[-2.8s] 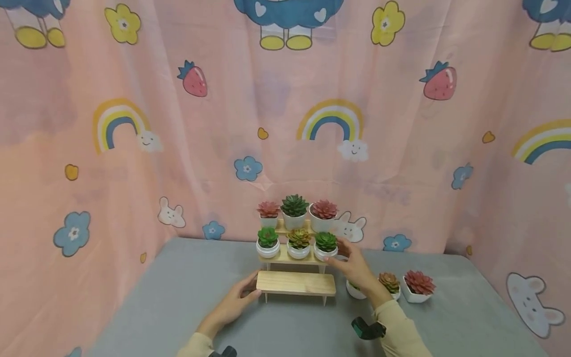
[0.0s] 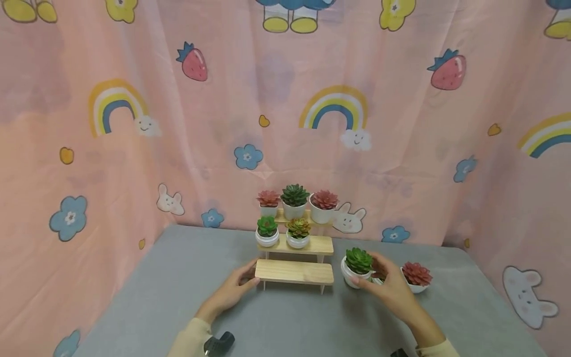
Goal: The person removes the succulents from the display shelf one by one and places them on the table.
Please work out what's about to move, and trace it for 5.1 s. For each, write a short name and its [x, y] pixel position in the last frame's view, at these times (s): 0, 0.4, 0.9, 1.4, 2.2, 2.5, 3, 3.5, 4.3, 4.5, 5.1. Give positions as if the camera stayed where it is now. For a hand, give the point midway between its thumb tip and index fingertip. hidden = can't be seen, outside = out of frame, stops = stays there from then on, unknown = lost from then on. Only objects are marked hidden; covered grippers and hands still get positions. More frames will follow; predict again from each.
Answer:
dark green succulent in round white pot: [357, 267] [365, 277] [364, 290] [368, 300] [364, 305] [363, 305] [363, 304] [363, 304] [364, 303] [364, 302] [362, 298]
right hand: [362, 261] [370, 275] [370, 286] [370, 293] [368, 300] [367, 299] [367, 300] [367, 300] [367, 296] [373, 293] [383, 281]

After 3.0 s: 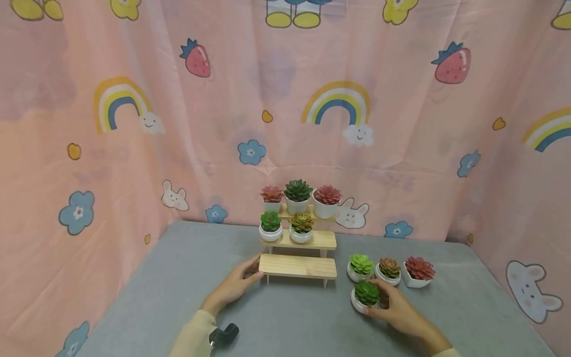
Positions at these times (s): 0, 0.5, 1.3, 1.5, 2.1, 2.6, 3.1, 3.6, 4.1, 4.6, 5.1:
right hand: [370, 293] [370, 293] [370, 290] [375, 287] [386, 275] [366, 258] [339, 244] [321, 232] [315, 228] [309, 228] [308, 229]

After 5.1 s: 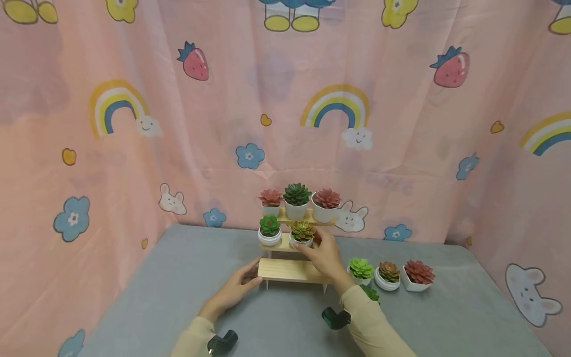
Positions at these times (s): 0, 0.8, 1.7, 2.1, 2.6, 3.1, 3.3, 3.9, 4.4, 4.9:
yellow-green succulent in round white pot: [302, 235] [311, 239] [334, 265] [341, 267] [363, 270] [390, 272] [395, 279] [403, 284] [406, 289] [403, 293]
right hand: [307, 233] [318, 236] [342, 261] [349, 262] [369, 264] [396, 269] [403, 273] [409, 280] [410, 284] [408, 289]

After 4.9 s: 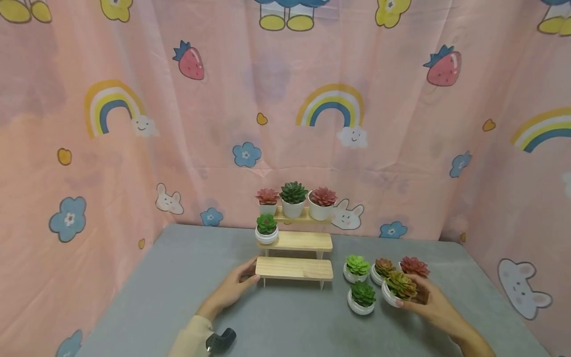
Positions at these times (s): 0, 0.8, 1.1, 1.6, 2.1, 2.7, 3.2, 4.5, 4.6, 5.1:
yellow-green succulent in round white pot: [399, 289] [394, 294] [395, 295] [395, 297] stops
right hand: [403, 285] [401, 290] [401, 291] [401, 294] [400, 296] [398, 295] [399, 294] [402, 283] [401, 283] [396, 269]

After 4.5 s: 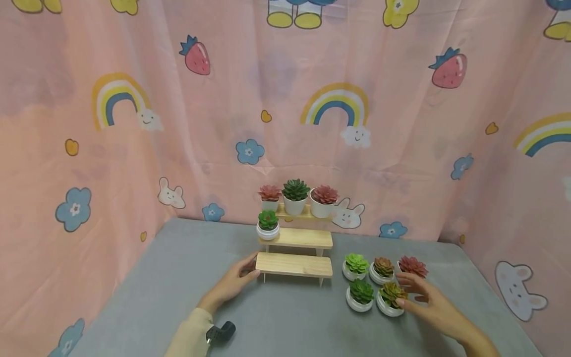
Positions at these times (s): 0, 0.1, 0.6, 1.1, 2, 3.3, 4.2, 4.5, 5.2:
bright green succulent in round white pot: [268, 225] [268, 225] [268, 225] [268, 225] [268, 225] [268, 224] [279, 233] [287, 240] [307, 256]
right hand: [400, 282] [400, 282] [395, 268] [366, 246] [306, 238] [277, 225] [287, 232] [296, 240] [316, 255]

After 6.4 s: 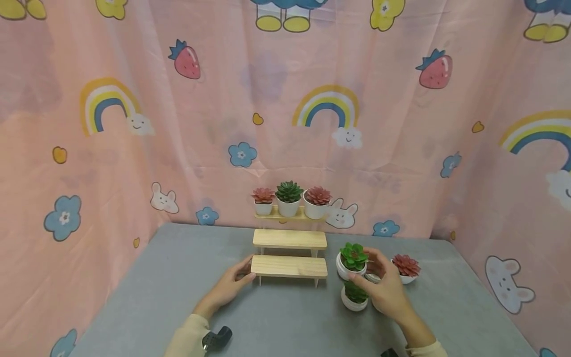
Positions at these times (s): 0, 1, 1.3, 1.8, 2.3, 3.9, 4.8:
bright green succulent in round white pot: [352, 261] [401, 264] [410, 267] [417, 276] [415, 288] [417, 298] [417, 298]
right hand: [361, 259] [409, 262] [416, 264] [424, 275] [422, 284] [424, 294] [424, 291]

